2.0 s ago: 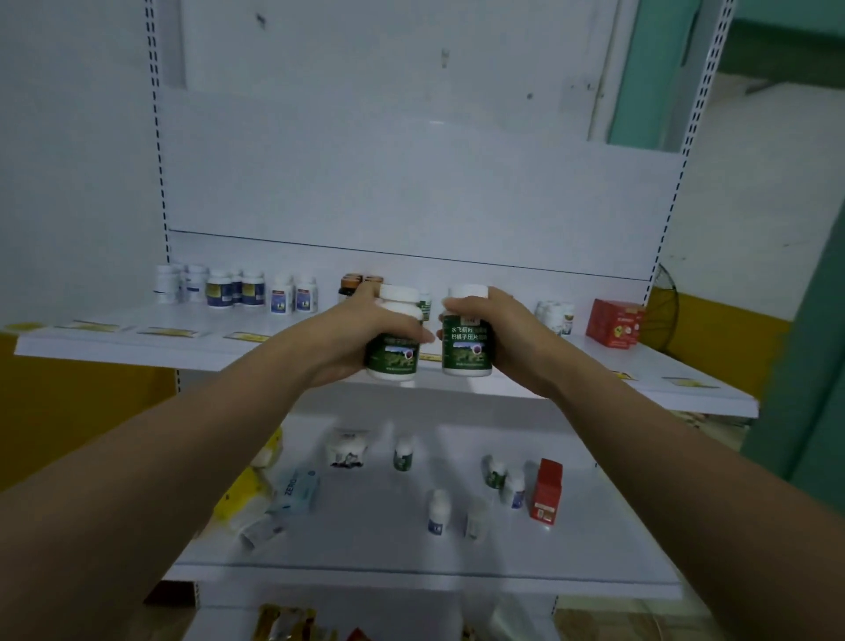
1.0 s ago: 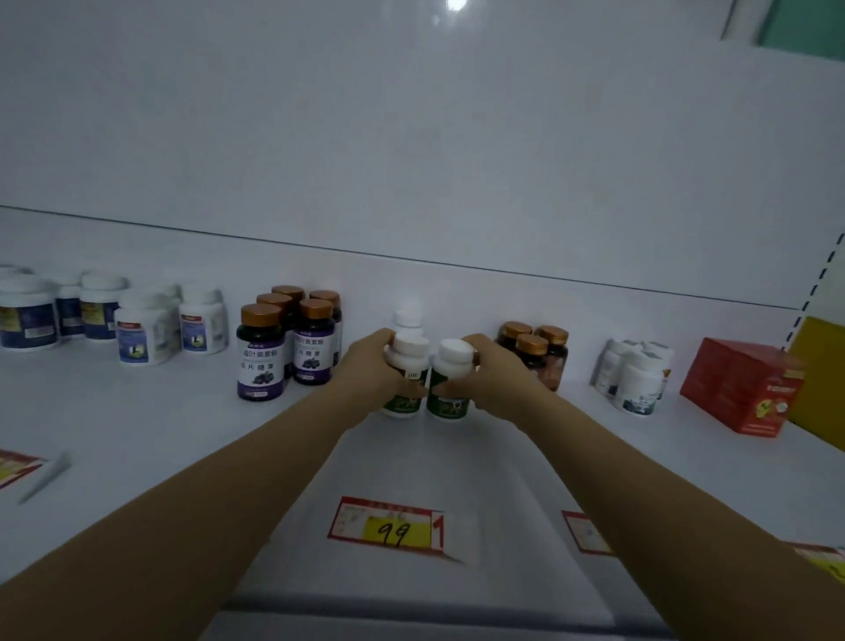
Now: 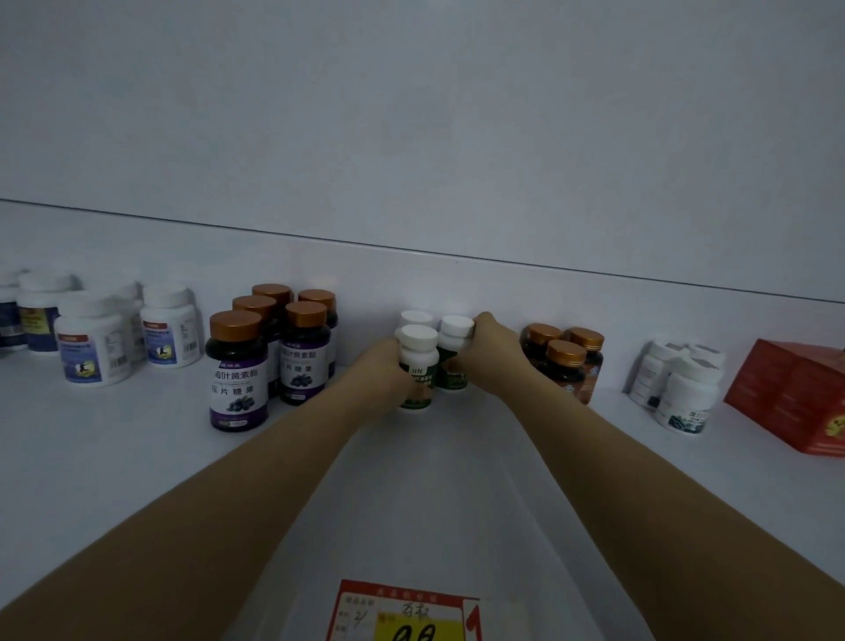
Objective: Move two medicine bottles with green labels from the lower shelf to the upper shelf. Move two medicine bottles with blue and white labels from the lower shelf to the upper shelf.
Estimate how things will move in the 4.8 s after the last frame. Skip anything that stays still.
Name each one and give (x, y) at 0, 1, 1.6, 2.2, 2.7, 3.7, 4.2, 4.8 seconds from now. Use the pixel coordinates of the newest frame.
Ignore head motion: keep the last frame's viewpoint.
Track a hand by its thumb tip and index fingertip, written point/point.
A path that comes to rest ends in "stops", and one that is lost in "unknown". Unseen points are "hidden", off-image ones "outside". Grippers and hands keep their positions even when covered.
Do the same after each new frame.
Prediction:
left hand: (431, 394)/(424, 363) (396, 501)/(364, 431) unknown
right hand: (445, 362)/(469, 332) (492, 447)/(492, 396) unknown

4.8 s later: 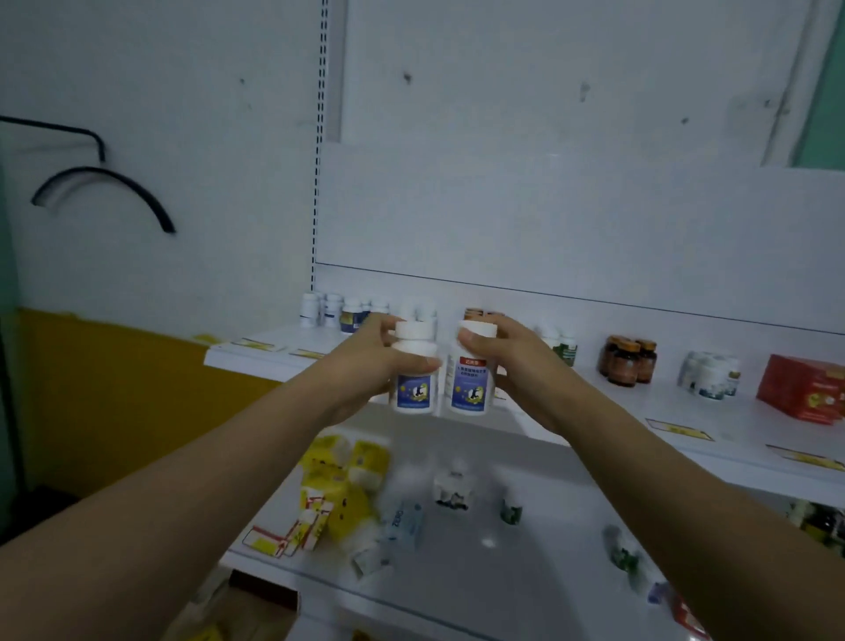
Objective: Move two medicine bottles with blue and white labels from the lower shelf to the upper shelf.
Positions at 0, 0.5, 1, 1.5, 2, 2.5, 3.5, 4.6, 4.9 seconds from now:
blue-and-white label medicine bottle: (415, 367) (385, 321) (393, 325) stops
blue-and-white label medicine bottle: (471, 367) (416, 330) (415, 332) (419, 328) stops
left hand: (441, 364)/(417, 330) (399, 323)/(390, 300) (406, 329)/(402, 314) (406, 332)/(403, 320) (402, 341)/(403, 322) (400, 341)/(417, 322) (400, 345)/(409, 317) (389, 352)/(385, 337) (441, 371)/(430, 357)
right hand: (460, 331)/(455, 326) (412, 309)/(417, 301) (410, 323)/(417, 317) (413, 322)/(429, 315) (413, 320)/(431, 315) (417, 325)/(425, 327) (417, 322)/(433, 322) (424, 340)/(435, 342) (488, 363)/(495, 358)

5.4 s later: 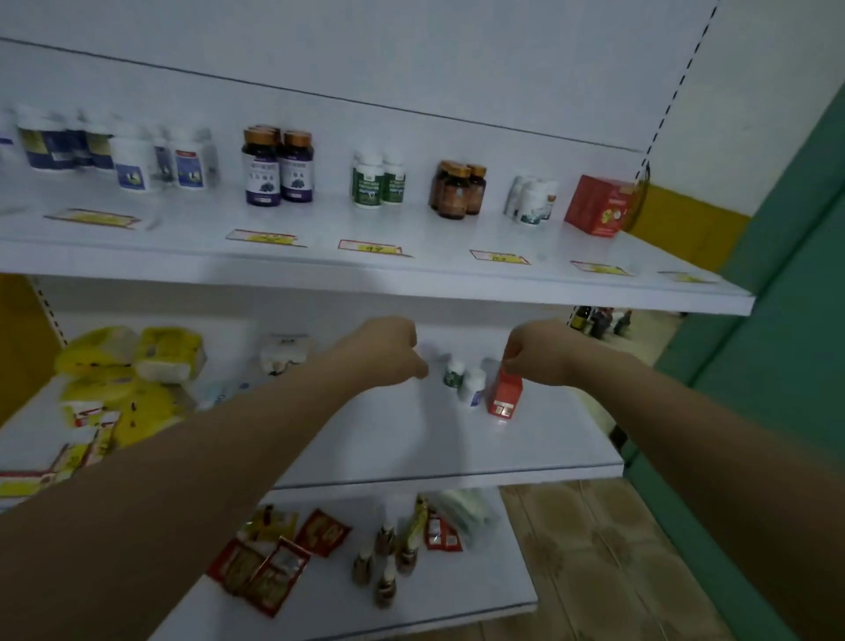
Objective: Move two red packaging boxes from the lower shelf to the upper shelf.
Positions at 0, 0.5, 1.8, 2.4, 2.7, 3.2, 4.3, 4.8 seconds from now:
red box with yellow cartoon: (504, 395) (504, 395) (505, 400) (577, 406) (648, 327) (688, 267) (635, 217) (621, 217)
red box with yellow cartoon: (508, 373) (508, 373) (534, 384) (633, 400) (714, 322) (773, 276) (656, 219) (641, 214)
left hand: (429, 366)/(415, 344) (492, 405)/(479, 379) (516, 396)/(498, 382) (600, 393)/(566, 361) (705, 277)/(645, 275) (730, 227)/(691, 213) (655, 214)/(636, 182) (640, 216)/(619, 190)
right hand: (508, 363)/(516, 365) (554, 399)/(542, 375) (540, 380)/(537, 363) (648, 380)/(632, 357) (747, 277)/(702, 269) (809, 239)/(765, 230) (655, 212)/(653, 195) (639, 206)/(640, 188)

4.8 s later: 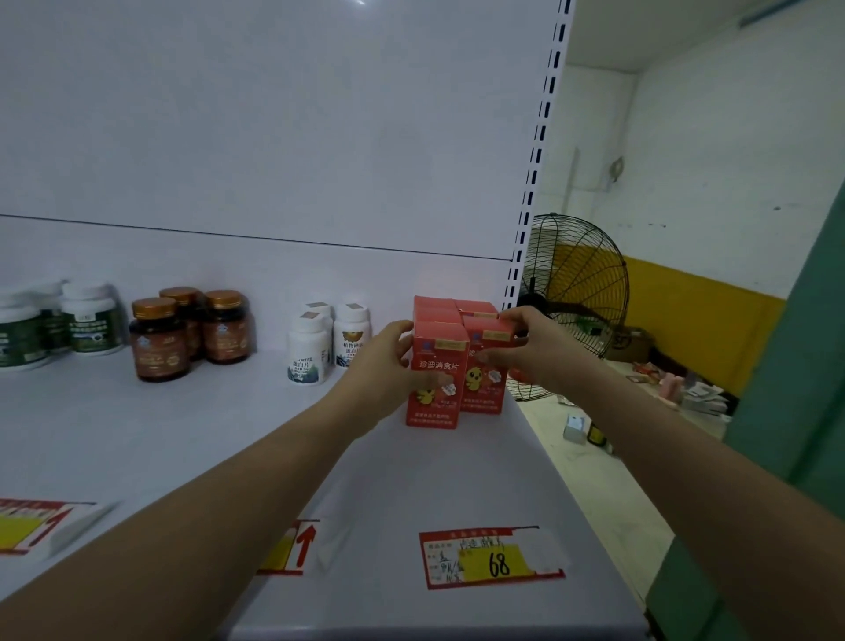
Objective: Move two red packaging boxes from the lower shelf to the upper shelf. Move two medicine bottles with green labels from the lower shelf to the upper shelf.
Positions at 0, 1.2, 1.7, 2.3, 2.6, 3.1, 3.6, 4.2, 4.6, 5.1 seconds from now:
green-label white medicine bottle: (102, 577) (102, 577) (102, 577) (102, 577) (102, 577) (108, 572) (103, 616) outside hidden hidden
green-label white medicine bottle: (250, 606) (250, 606) (250, 606) (250, 606) (250, 606) (245, 609) outside outside hidden hidden
left hand: (454, 381)/(434, 328) (406, 424)/(382, 387) outside outside outside/(6, 637) (114, 571)/(121, 535) (116, 611)/(124, 568) outside unknown
right hand: (476, 354)/(491, 319) (484, 384)/(506, 325) outside outside outside/(189, 624) (239, 588)/(255, 557) outside/(192, 601) outside unknown

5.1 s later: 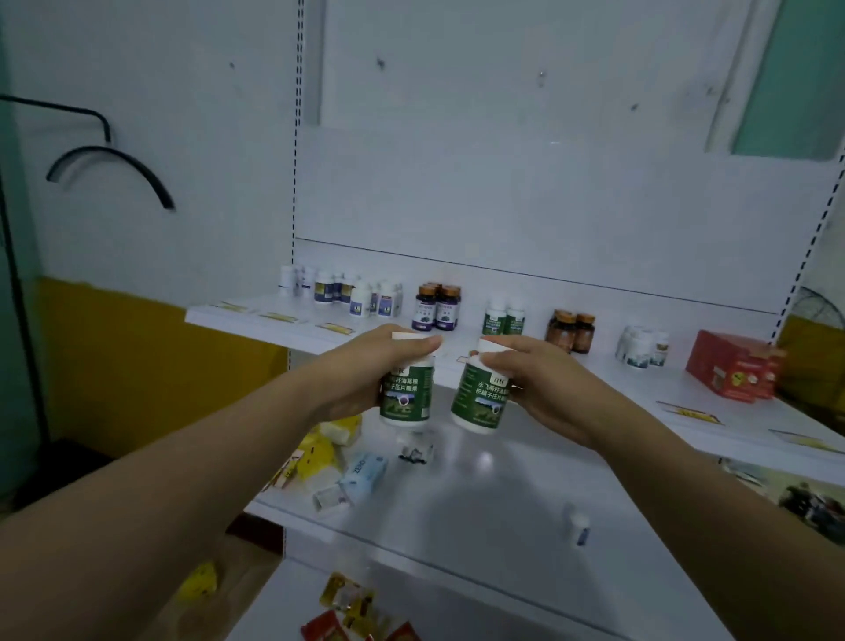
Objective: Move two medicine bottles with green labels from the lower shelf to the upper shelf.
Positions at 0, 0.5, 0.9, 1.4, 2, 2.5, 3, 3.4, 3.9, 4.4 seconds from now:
green-label white medicine bottle: (408, 381) (427, 332) (484, 312) (488, 319) stops
green-label white medicine bottle: (483, 387) (474, 347) (513, 320) (511, 323) (510, 318) stops
left hand: (447, 348)/(439, 355) (446, 343)/(452, 317) (496, 322)/(489, 296) (499, 328)/(483, 298) (497, 335)/(495, 323) (498, 334)/(496, 322) (516, 317)/(494, 311) (499, 284)/(510, 306) (499, 332)/(495, 322) (496, 344)/(493, 335)
right hand: (476, 361)/(465, 349) (483, 335)/(477, 317) (517, 314)/(515, 304) (510, 319)/(517, 313) (509, 316)/(524, 311) (513, 315)/(521, 310) (514, 309)/(530, 303) (504, 313)/(506, 317) (516, 322)/(524, 319) (510, 331)/(523, 331)

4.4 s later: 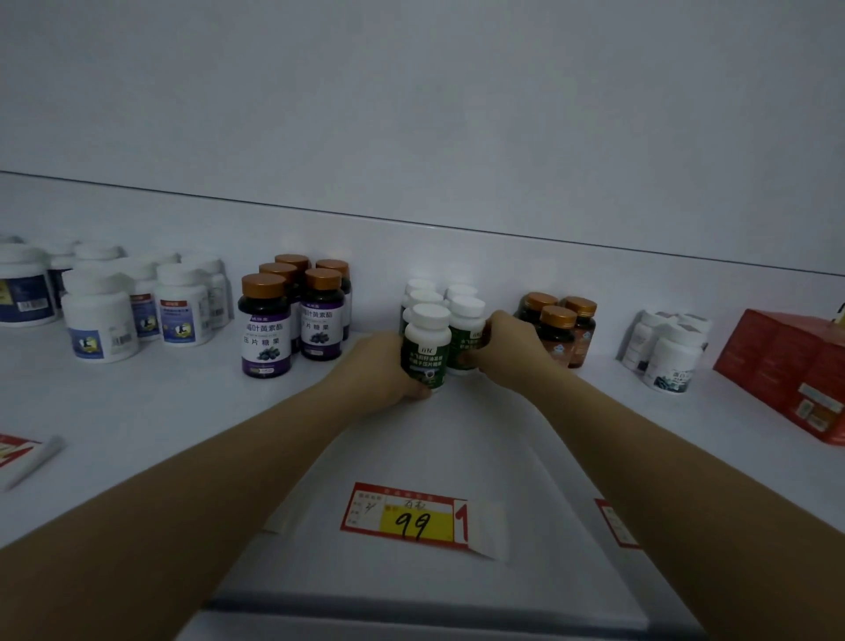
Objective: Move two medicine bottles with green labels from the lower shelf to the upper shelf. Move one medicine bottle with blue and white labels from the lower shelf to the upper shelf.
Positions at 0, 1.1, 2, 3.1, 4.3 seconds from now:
left hand: (433, 393)/(423, 365) outside outside outside unknown
right hand: (455, 352)/(477, 345) outside outside/(613, 628) outside unknown

